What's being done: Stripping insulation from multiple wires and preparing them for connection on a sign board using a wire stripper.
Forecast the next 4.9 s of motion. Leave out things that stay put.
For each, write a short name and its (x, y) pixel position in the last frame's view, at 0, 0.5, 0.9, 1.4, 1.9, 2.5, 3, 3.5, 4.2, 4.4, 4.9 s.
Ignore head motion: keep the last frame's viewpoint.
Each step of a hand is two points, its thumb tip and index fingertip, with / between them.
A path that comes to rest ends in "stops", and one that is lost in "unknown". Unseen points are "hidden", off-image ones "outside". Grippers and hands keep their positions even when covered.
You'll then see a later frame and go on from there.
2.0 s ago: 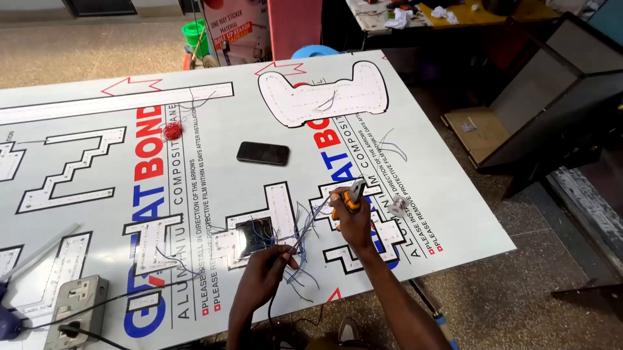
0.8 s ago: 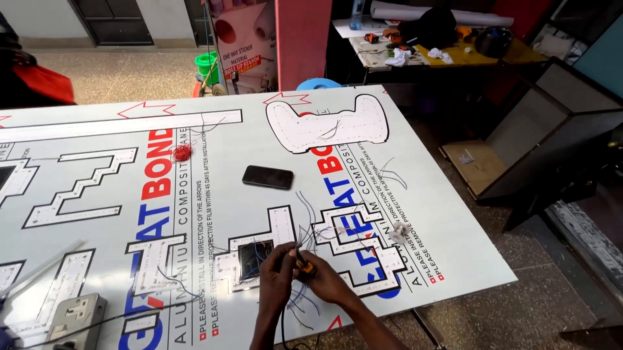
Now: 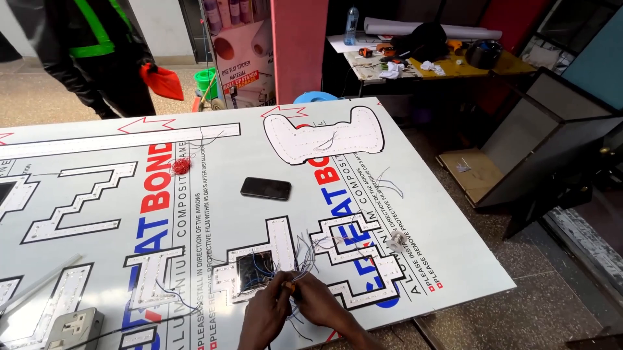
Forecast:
black multi-core cable: (287, 287) (268, 278) (275, 287) (273, 292) (278, 297) (275, 301) (267, 300) (264, 294) (268, 293) (269, 294) (275, 292)
left hand: (288, 286)/(292, 286) (267, 275)/(272, 273) (275, 277)/(280, 281) (275, 282)/(280, 282) (275, 285)/(279, 288) (270, 288)/(271, 275) (266, 290)/(268, 293) (267, 291)/(270, 293) (269, 290)/(271, 293) (272, 286)/(273, 293) (279, 284)/(288, 288)
right hand: (294, 291)/(280, 288) (306, 292)/(293, 266) (303, 300)/(286, 279) (300, 297)/(287, 281) (302, 296)/(287, 281) (293, 295)/(288, 285) (287, 290)/(283, 282) (284, 299)/(281, 282) (287, 300)/(282, 283) (285, 301)/(290, 292) (292, 295)/(299, 292)

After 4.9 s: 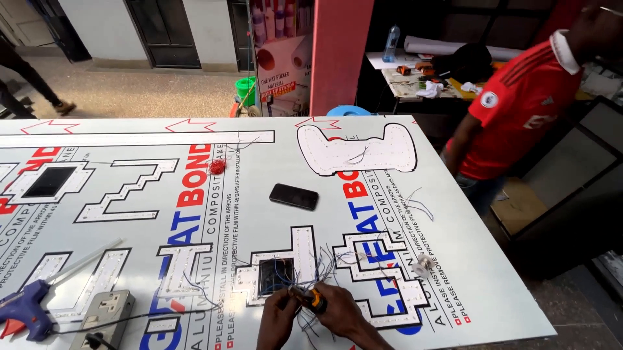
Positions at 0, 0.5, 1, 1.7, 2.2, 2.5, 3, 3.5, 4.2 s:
orange-handled pliers: (311, 297) (311, 294) (310, 298) (315, 296) (315, 283) (324, 264) (312, 275) (300, 281) (317, 316)
black multi-core cable: (294, 299) (296, 303) (298, 308) (283, 294) (279, 297) (264, 291) (279, 284) (274, 299) outside
left hand: (299, 292)/(307, 298) (301, 291)/(303, 299) (297, 298)/(306, 303) (279, 290)/(282, 295) (270, 285)/(275, 288) (252, 271)/(257, 270) (269, 278)/(273, 275) (264, 298)/(270, 292) outside/(281, 349)
right hand: (311, 305)/(318, 304) (321, 301)/(304, 284) (322, 306)/(302, 288) (317, 301)/(315, 298) (333, 281)/(312, 278) (326, 279)/(317, 264) (298, 289)/(296, 281) (285, 300)/(285, 284) (306, 336)/(300, 320)

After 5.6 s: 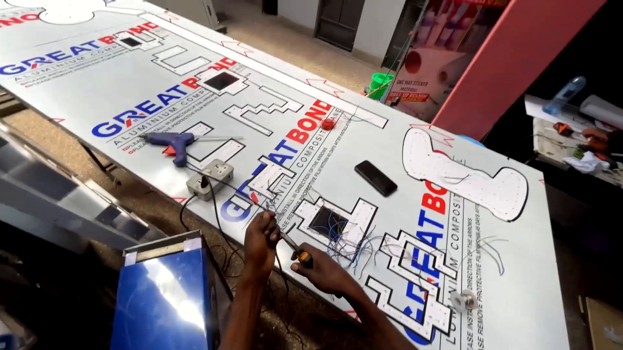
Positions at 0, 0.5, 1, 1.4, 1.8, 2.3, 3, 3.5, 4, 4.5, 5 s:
orange-handled pliers: (301, 254) (305, 259) (321, 292) (356, 238) (341, 214) (290, 230) (301, 232) stops
black multi-core cable: (274, 231) (288, 232) (251, 231) (320, 222) (295, 225) (226, 243) (270, 254) (264, 254) (282, 259) (266, 242) (276, 253)
left hand: (267, 212)/(274, 215) (285, 218)/(280, 217) (238, 206)/(239, 200) (312, 222)/(319, 218) (274, 240)/(293, 230) (202, 239)/(235, 216) (252, 242)/(275, 250) (261, 247)/(270, 241) (271, 244)/(284, 247) (253, 215)/(257, 217) (239, 200)/(248, 197)
right hand: (291, 266)/(295, 261) (299, 272)/(300, 265) (312, 297)/(315, 289) (343, 241)/(345, 239) (327, 221)/(327, 216) (288, 239)/(292, 219) (271, 254)/(270, 252) (263, 259)/(269, 260) (312, 233)/(298, 254) (281, 226)/(276, 250) (355, 260)/(344, 293)

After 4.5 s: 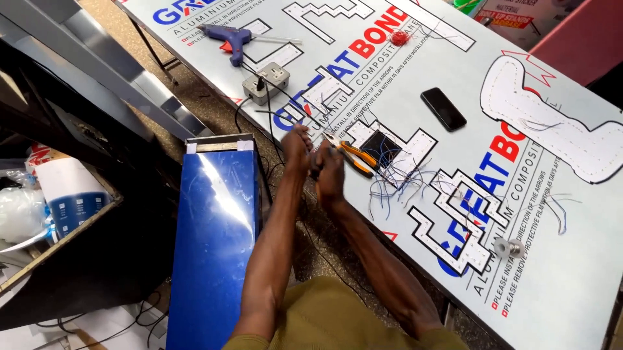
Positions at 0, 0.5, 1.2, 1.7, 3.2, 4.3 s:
black multi-core cable: (311, 156) (322, 166) (333, 157) (290, 128) (313, 141) (306, 112)
left hand: (302, 127)/(305, 130) (289, 109)/(298, 107) (311, 163)/(320, 151) (307, 137)/(315, 150) (273, 70)/(279, 70) (265, 123)/(269, 121)
right hand: (330, 141)/(322, 164) (407, 184)/(387, 214) (410, 112)/(396, 122) (376, 153)/(368, 139) (378, 189)/(372, 213) (406, 90)/(397, 99)

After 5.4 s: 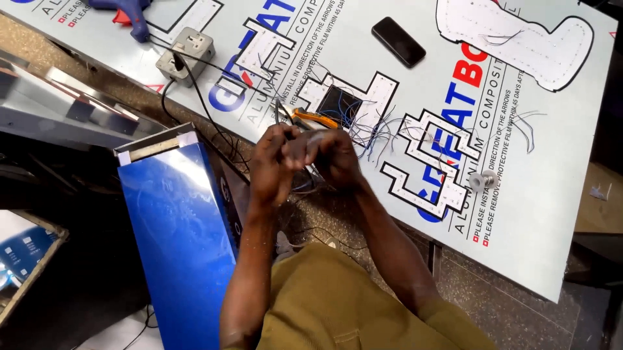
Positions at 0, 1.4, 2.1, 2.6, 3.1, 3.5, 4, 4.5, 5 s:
black multi-core cable: (295, 156) (244, 179) (221, 165) (252, 176) (271, 147) (257, 164) (272, 157) (228, 184) (243, 165)
left hand: (274, 128)/(285, 131) (228, 199)/(257, 189) (219, 160)/(220, 172) (230, 152)/(248, 168) (244, 120)/(259, 128) (149, 71)/(158, 71) (253, 127)/(288, 133) (223, 192)/(230, 177) (221, 165)/(230, 158)
right hand: (329, 134)/(313, 161) (268, 75)/(243, 83) (272, 142)/(261, 127) (277, 195)/(280, 209) (306, 110)/(298, 142) (331, 178)/(333, 207) (293, 148)/(272, 163) (279, 28)/(263, 59) (271, 118)/(265, 100)

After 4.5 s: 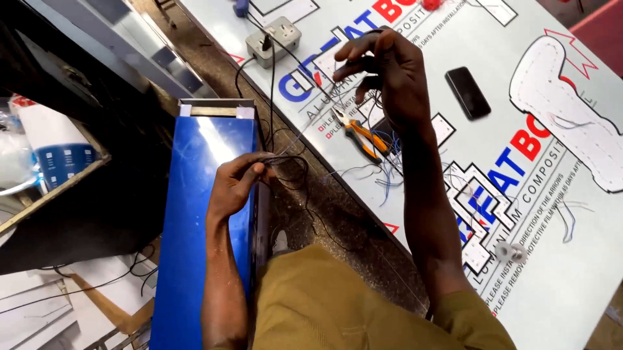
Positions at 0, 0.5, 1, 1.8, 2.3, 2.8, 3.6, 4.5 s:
black multi-core cable: (274, 157) (297, 144) (266, 159) (315, 162) (216, 149) (261, 153) (345, 165) (289, 158)
left hand: (263, 164)/(272, 154) (279, 137)/(287, 134) (222, 114)/(229, 107) (302, 144)/(301, 142) (134, 132)/(136, 124) (191, 123)/(200, 118) (328, 159)/(327, 168) (199, 20)/(204, 18)
right hand: (385, 34)/(354, 58) (331, 114)/(332, 97) (344, 182)/(343, 170) (324, 192)/(339, 160) (343, 161)/(344, 165) (402, 196)/(391, 203) (362, 164)/(327, 181) (397, 259)/(379, 276)

